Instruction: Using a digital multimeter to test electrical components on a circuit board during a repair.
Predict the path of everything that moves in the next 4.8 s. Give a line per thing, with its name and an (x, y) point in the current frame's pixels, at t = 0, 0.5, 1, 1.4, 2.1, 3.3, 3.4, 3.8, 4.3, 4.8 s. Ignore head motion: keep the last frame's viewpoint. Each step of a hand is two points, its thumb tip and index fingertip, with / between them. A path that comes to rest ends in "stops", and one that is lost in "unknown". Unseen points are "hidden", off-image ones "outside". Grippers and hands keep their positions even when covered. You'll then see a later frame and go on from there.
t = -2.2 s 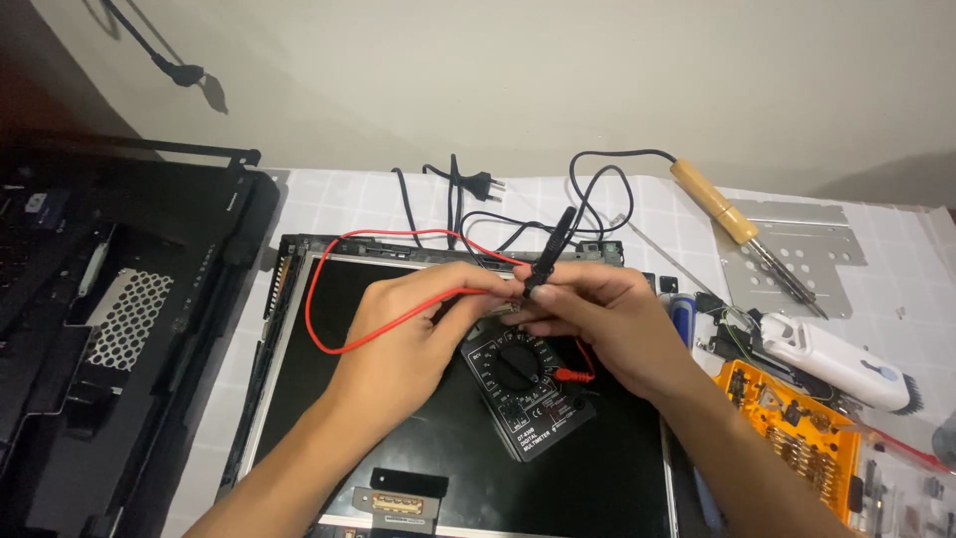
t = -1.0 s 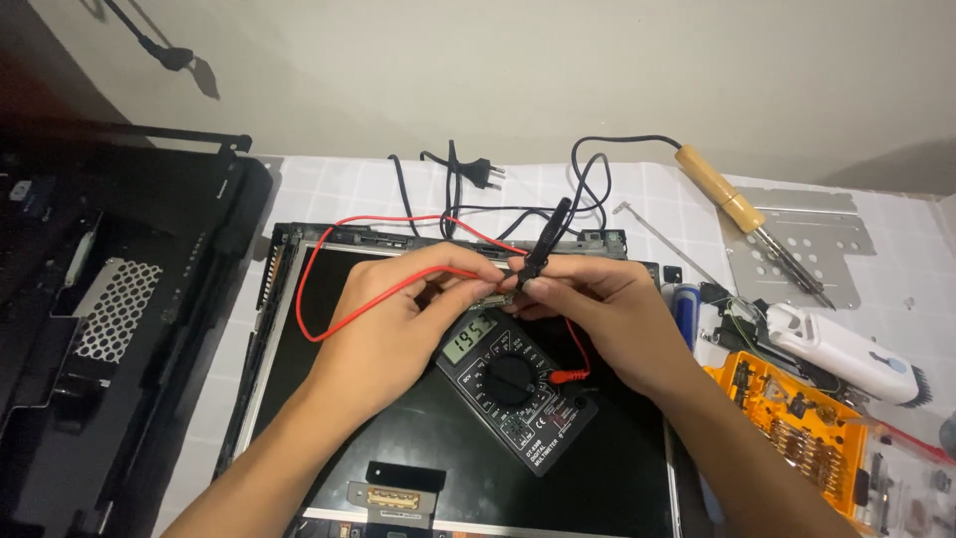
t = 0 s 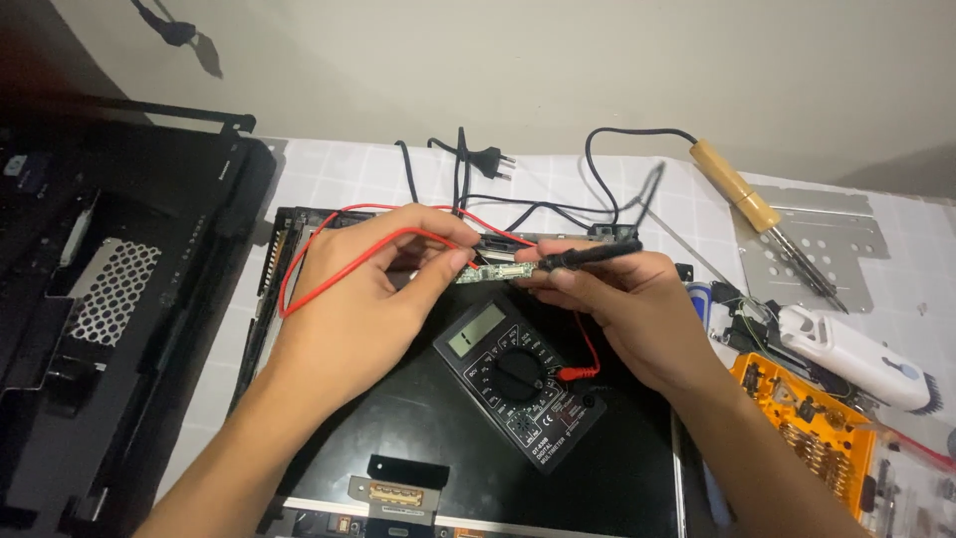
narrow green circuit board with white sleeve: (485, 273) (478, 295) (482, 361) (471, 362) (496, 400) (498, 383) (496, 381) (492, 386) stops
red multimeter test lead: (432, 236) (434, 254) (433, 237) (430, 237) (456, 261) (460, 279) (461, 279) (455, 280) stops
black multimeter probe: (589, 256) (583, 249) (573, 248) (575, 247) (567, 259) (575, 237) (573, 236) (574, 237) (568, 235) (567, 232)
left hand: (461, 255)/(470, 250) (463, 281)/(480, 285) (465, 269)/(478, 266) (464, 269)/(478, 269) (491, 290)/(506, 293) (478, 295)/(507, 295) (479, 294)/(505, 297) (465, 295)/(503, 299) (455, 302)/(500, 303) (455, 302)/(501, 303)
right hand: (555, 276)/(533, 254) (553, 282)/(534, 291) (534, 277)/(520, 262) (536, 276)/(517, 258) (539, 299)/(536, 302) (545, 281)/(539, 291) (545, 281)/(541, 292) (545, 281)/(545, 292) (542, 283)/(533, 286) (541, 282)/(531, 279)

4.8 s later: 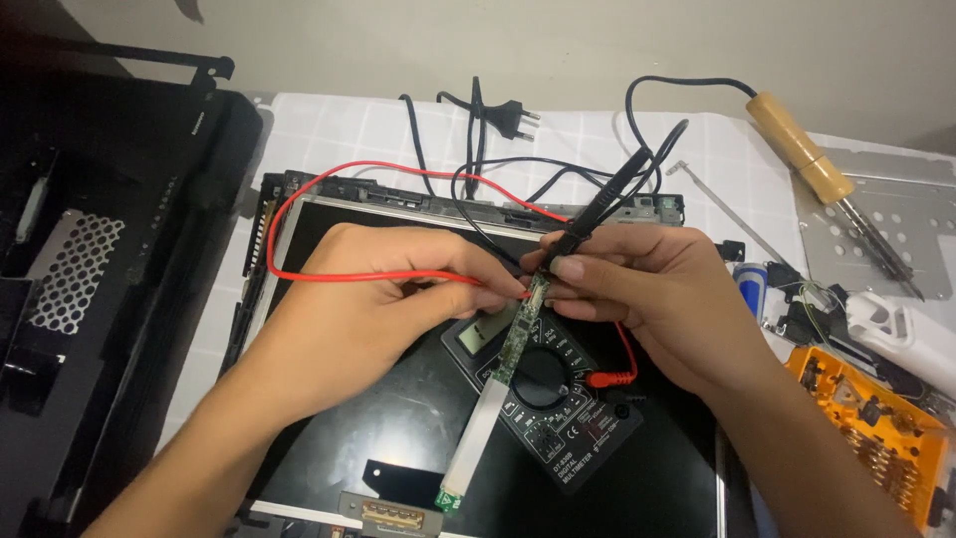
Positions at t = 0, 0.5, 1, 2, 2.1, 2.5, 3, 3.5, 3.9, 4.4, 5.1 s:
black multimeter probe: (596, 209) (596, 209) (594, 221) (598, 215) (599, 215) (600, 216) (599, 220) (607, 210) (620, 195) stops
left hand: (461, 295)/(516, 298) (461, 297)/(515, 301) (464, 292)/(518, 296) (451, 299)/(516, 303) (452, 298)/(517, 302) (469, 297)/(518, 306) (485, 294)/(517, 299) (485, 286)/(525, 294) (501, 283)/(527, 284) stops
right hand: (562, 268)/(551, 264) (564, 265)/(557, 272) (563, 274)/(565, 280) (562, 272)/(557, 277) (562, 272)/(557, 281) (563, 273)/(563, 282) (565, 276)/(563, 273) (569, 270)/(568, 275) (572, 260)/(559, 250) stops

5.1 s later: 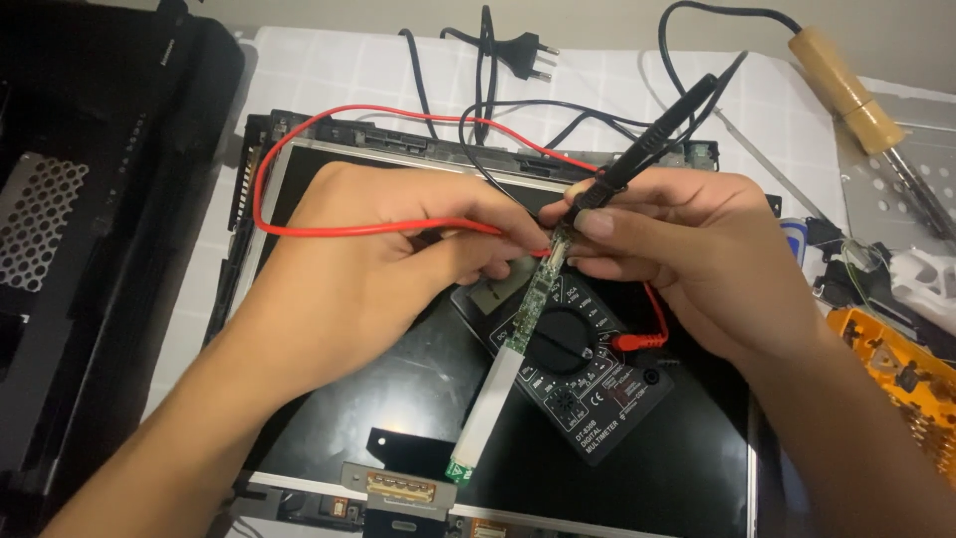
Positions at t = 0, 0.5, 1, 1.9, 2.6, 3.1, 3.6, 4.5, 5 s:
black multimeter probe: (639, 151) (635, 155) (632, 160) (628, 161) (626, 163) (624, 166) (624, 165) (621, 169) (619, 173)
left hand: (501, 253)/(539, 256) (494, 252)/(532, 260) (501, 243)/(536, 249) (492, 251)/(527, 263) (496, 247)/(534, 251) (488, 252)/(525, 262) (481, 256)/(523, 267) (481, 254)/(522, 270) (477, 250)/(529, 250)

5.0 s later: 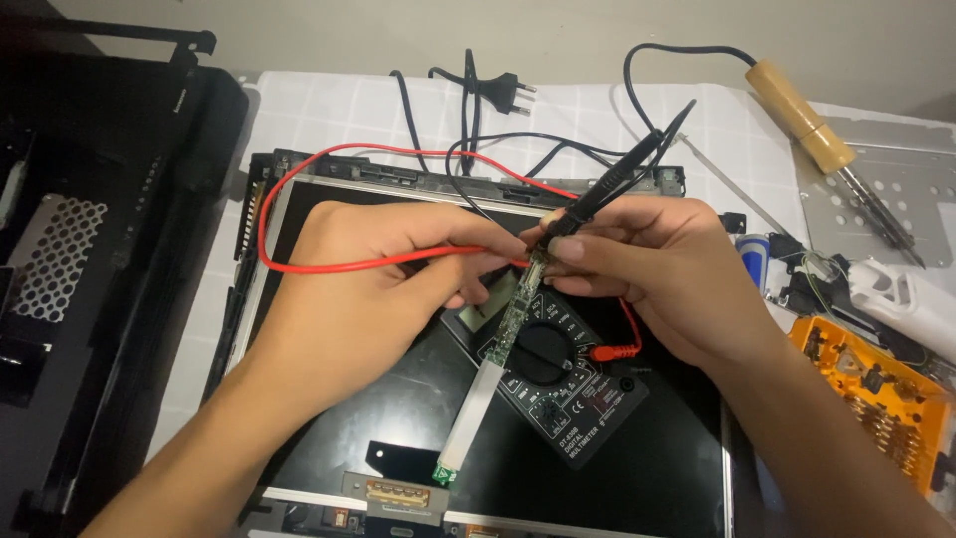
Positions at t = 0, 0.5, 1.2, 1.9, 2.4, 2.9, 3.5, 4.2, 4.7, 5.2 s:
left hand: (471, 263)/(519, 261) (476, 263)/(518, 274) (482, 260)/(517, 273) (472, 262)/(516, 277) (485, 258)/(525, 259) (484, 262)/(525, 252) (474, 265)/(519, 279) (473, 263)/(518, 277) (469, 267)/(513, 286) (465, 265)/(517, 271)

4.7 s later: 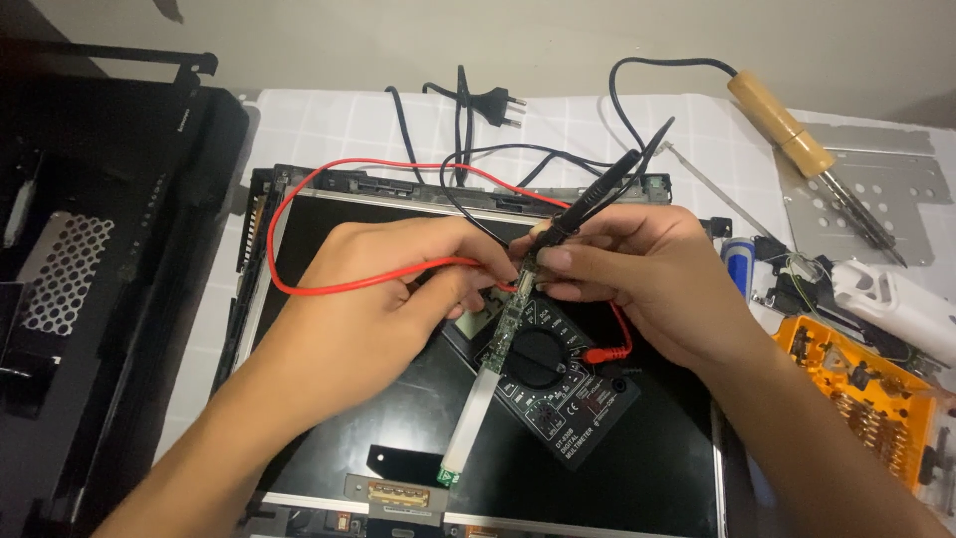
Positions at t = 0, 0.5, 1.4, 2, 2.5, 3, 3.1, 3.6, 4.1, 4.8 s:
narrow green circuit board with white sleeve: (490, 371) (494, 371) (492, 369) (490, 369) (493, 368) (489, 370) (494, 372) (572, 389) (510, 375) (482, 366)
red multimeter test lead: (456, 262) (457, 263) (460, 263) (458, 263) (458, 265) (460, 259) (461, 260) (480, 289) stops
black multimeter probe: (587, 203) (586, 203) (586, 204) (587, 204) (586, 205) (583, 200) (577, 195) (503, 202) (481, 229) (502, 204)
left hand: (461, 275)/(504, 292) (458, 273)/(508, 278) (466, 274)/(512, 284) (464, 276)/(511, 290) (464, 280)/(510, 296) (470, 274)/(512, 283) (485, 268)/(520, 275) (512, 287)/(541, 293) stops
right hand: (550, 256)/(555, 264) (549, 256)/(551, 260) (550, 258)/(550, 259) (550, 258)/(551, 261) (548, 257)/(550, 264) (550, 256)/(559, 268) (550, 255)/(559, 259) (549, 263)/(539, 233) (543, 262)/(528, 231) (541, 256)/(537, 246)

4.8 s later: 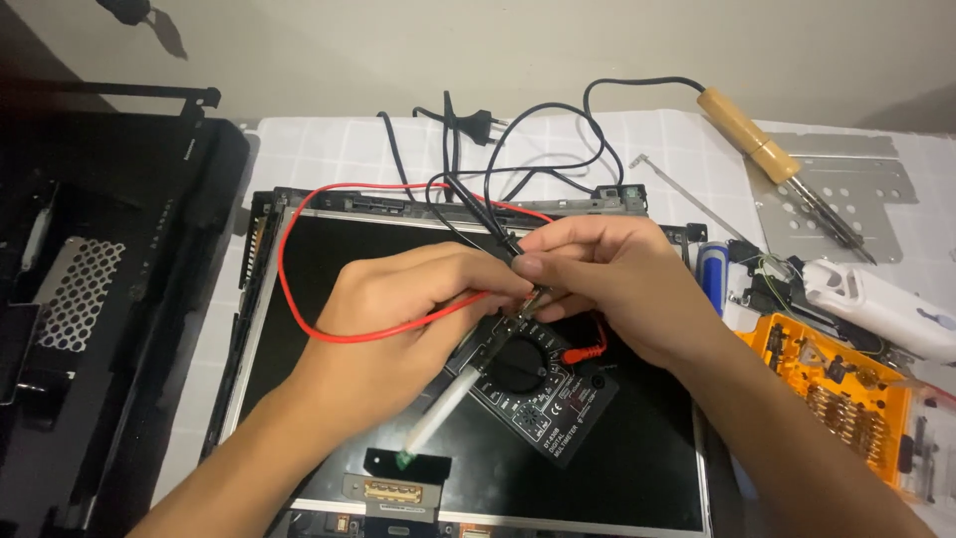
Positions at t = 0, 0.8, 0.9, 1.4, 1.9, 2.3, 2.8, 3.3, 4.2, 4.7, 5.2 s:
narrow green circuit board with white sleeve: (472, 371) (488, 380) (489, 380) (488, 379) (467, 362) (453, 344) (457, 336) (448, 329) (439, 319) (435, 320) (433, 323)
red multimeter test lead: (465, 302) (474, 323) (474, 324) (462, 302) (443, 280) (422, 261) (419, 252) (416, 235) (422, 224) stops
black multimeter probe: (485, 218) (485, 218) (485, 218) (486, 218) (468, 210) (445, 191) (453, 183) (460, 174) (459, 168) (453, 166) (464, 162)
left hand: (494, 291)/(518, 299) (491, 291)/(530, 307) (489, 292)/(528, 306) (482, 297)/(516, 306) (479, 276)/(504, 282) (459, 261)/(486, 259) (460, 251)/(485, 254) (461, 248)/(468, 245) (454, 248)/(459, 229) (453, 247)/(455, 238) (455, 240)/(459, 233)
right hand: (524, 265)/(521, 256) (519, 262)/(518, 258) (517, 261)/(517, 261) (516, 261)/(518, 259) (496, 245)/(500, 255) (477, 232)/(478, 240) (490, 231)/(487, 226) (488, 223)/(490, 218) (472, 216)/(480, 214) (470, 214)/(474, 217) (484, 226)/(489, 208)

